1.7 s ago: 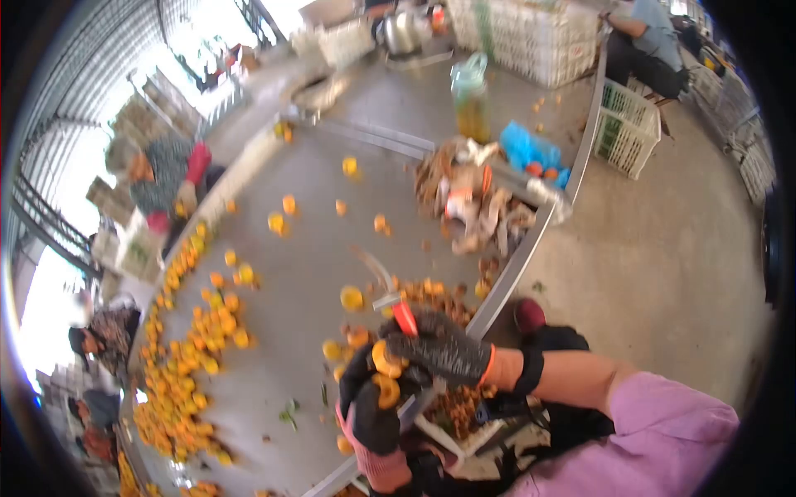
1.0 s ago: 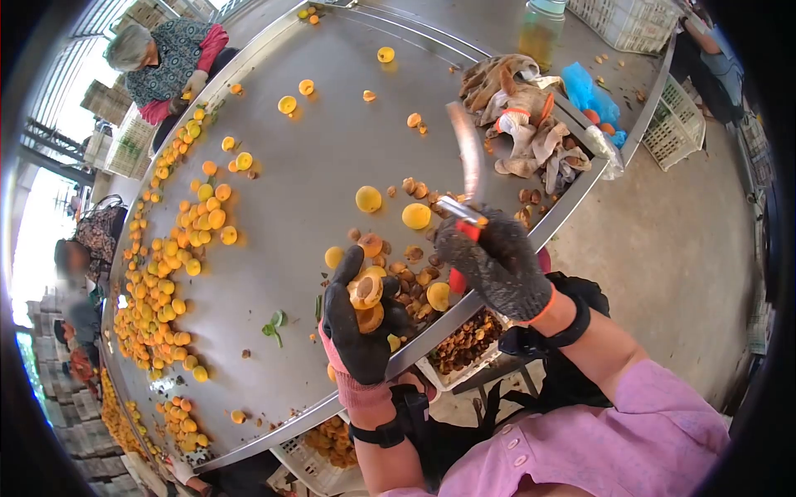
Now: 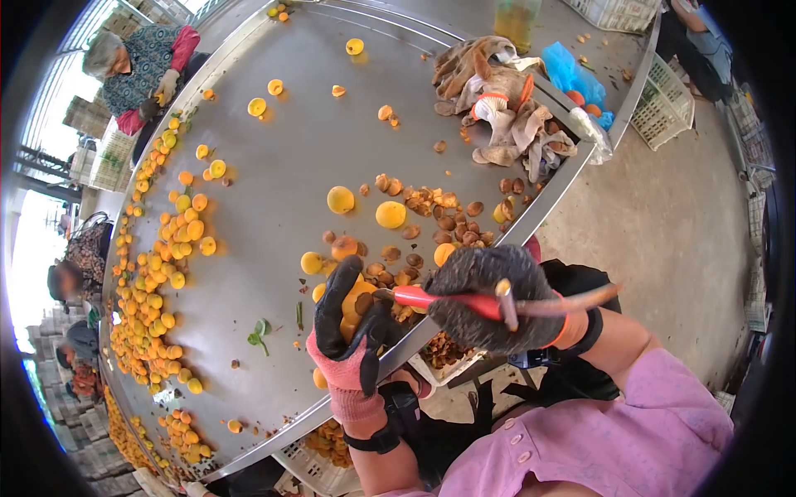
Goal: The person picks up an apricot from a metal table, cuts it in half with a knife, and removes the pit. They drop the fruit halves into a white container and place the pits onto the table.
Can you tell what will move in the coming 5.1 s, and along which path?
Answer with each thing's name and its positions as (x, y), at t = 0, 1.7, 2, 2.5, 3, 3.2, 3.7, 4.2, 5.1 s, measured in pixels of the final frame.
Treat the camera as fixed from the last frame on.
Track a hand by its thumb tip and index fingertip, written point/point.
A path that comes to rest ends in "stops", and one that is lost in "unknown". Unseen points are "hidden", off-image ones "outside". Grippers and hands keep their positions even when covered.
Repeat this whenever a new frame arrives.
red-handled curved knife: (504, 306) (447, 319) (474, 232) (496, 219) (497, 172) (489, 152) (507, 142) (477, 192) (531, 120)
split orange apricot: (354, 307) (373, 328) (337, 427) outside hidden hidden hidden hidden hidden
reddish-orange apricot: (345, 247) (345, 247) (345, 247) (345, 247) (345, 247) (340, 250) (281, 319) hidden hidden
yellow apricot: (341, 199) (341, 199) (341, 199) (341, 199) (341, 199) (341, 199) (341, 199) (352, 197) (370, 194)
left hand: (370, 311)/(349, 270) (399, 344)/(396, 322) (323, 421)/(320, 386) outside (303, 371)/(277, 356) (358, 258)/(314, 254) (307, 317)/(274, 316) outside (400, 188)/(359, 179)
right hand: (444, 318)/(438, 298) (423, 349)/(413, 324) (441, 270)/(450, 237) (465, 248)/(462, 242) (484, 202)/(469, 199) (488, 183)/(487, 185) (503, 193)/(490, 161) (464, 224)/(459, 211) (533, 148)/(540, 145)

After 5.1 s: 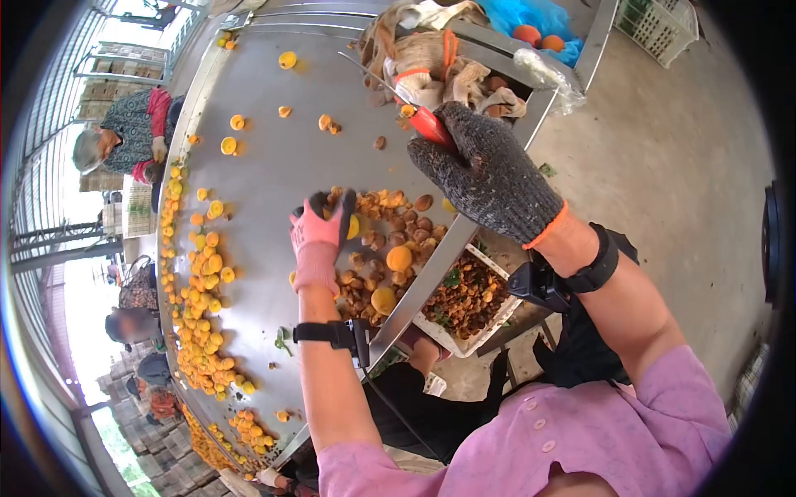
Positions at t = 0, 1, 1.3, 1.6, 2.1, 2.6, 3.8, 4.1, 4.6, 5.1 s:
red-handled curved knife: (412, 112) (387, 189) (399, 463) (403, 491) (411, 487) (400, 476) (441, 478) (445, 465) (440, 479) (425, 478)
yellow apricot: (331, 206) (343, 363) (370, 430) (394, 468) (398, 483) (388, 460) outside outside (406, 496) (392, 461)
yellow apricot: (351, 226) (331, 272) stops
left hand: (347, 199)/(316, 197) (371, 378)/(338, 347) (343, 451)/(354, 415) (402, 477)/(382, 463) (356, 496)/(391, 467) (367, 471)/(364, 456) outside outside outside outside/(387, 453)
right hand: (419, 149)/(438, 136) (409, 232)/(420, 204) (435, 489)/(427, 466) outside/(423, 487) outside/(430, 484) (420, 490)/(420, 476) (459, 496)/(445, 482) (456, 487)/(446, 465) outside/(438, 474) (467, 494)/(449, 479)

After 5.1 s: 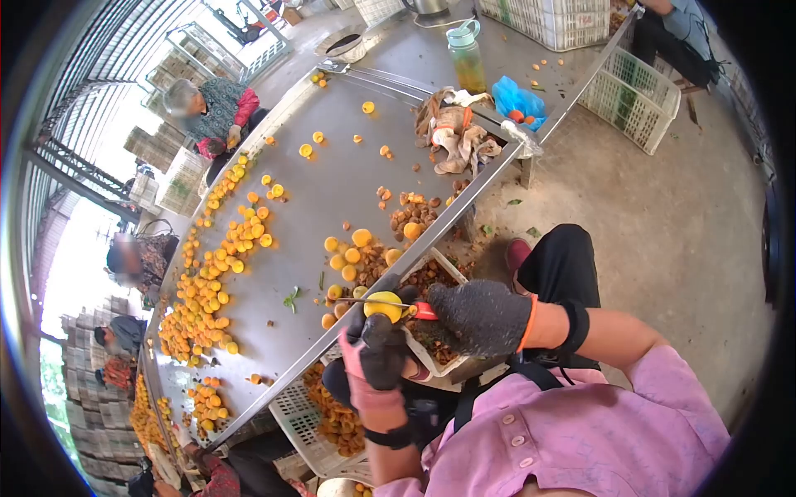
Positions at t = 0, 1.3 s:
red-handled curved knife: (408, 307) (334, 253)
yellow apricot: (383, 307) (316, 260)
left hand: (376, 314)/(384, 287) (325, 255)/(318, 245)
right hand: (438, 345)/(425, 320) (347, 268)/(353, 259)

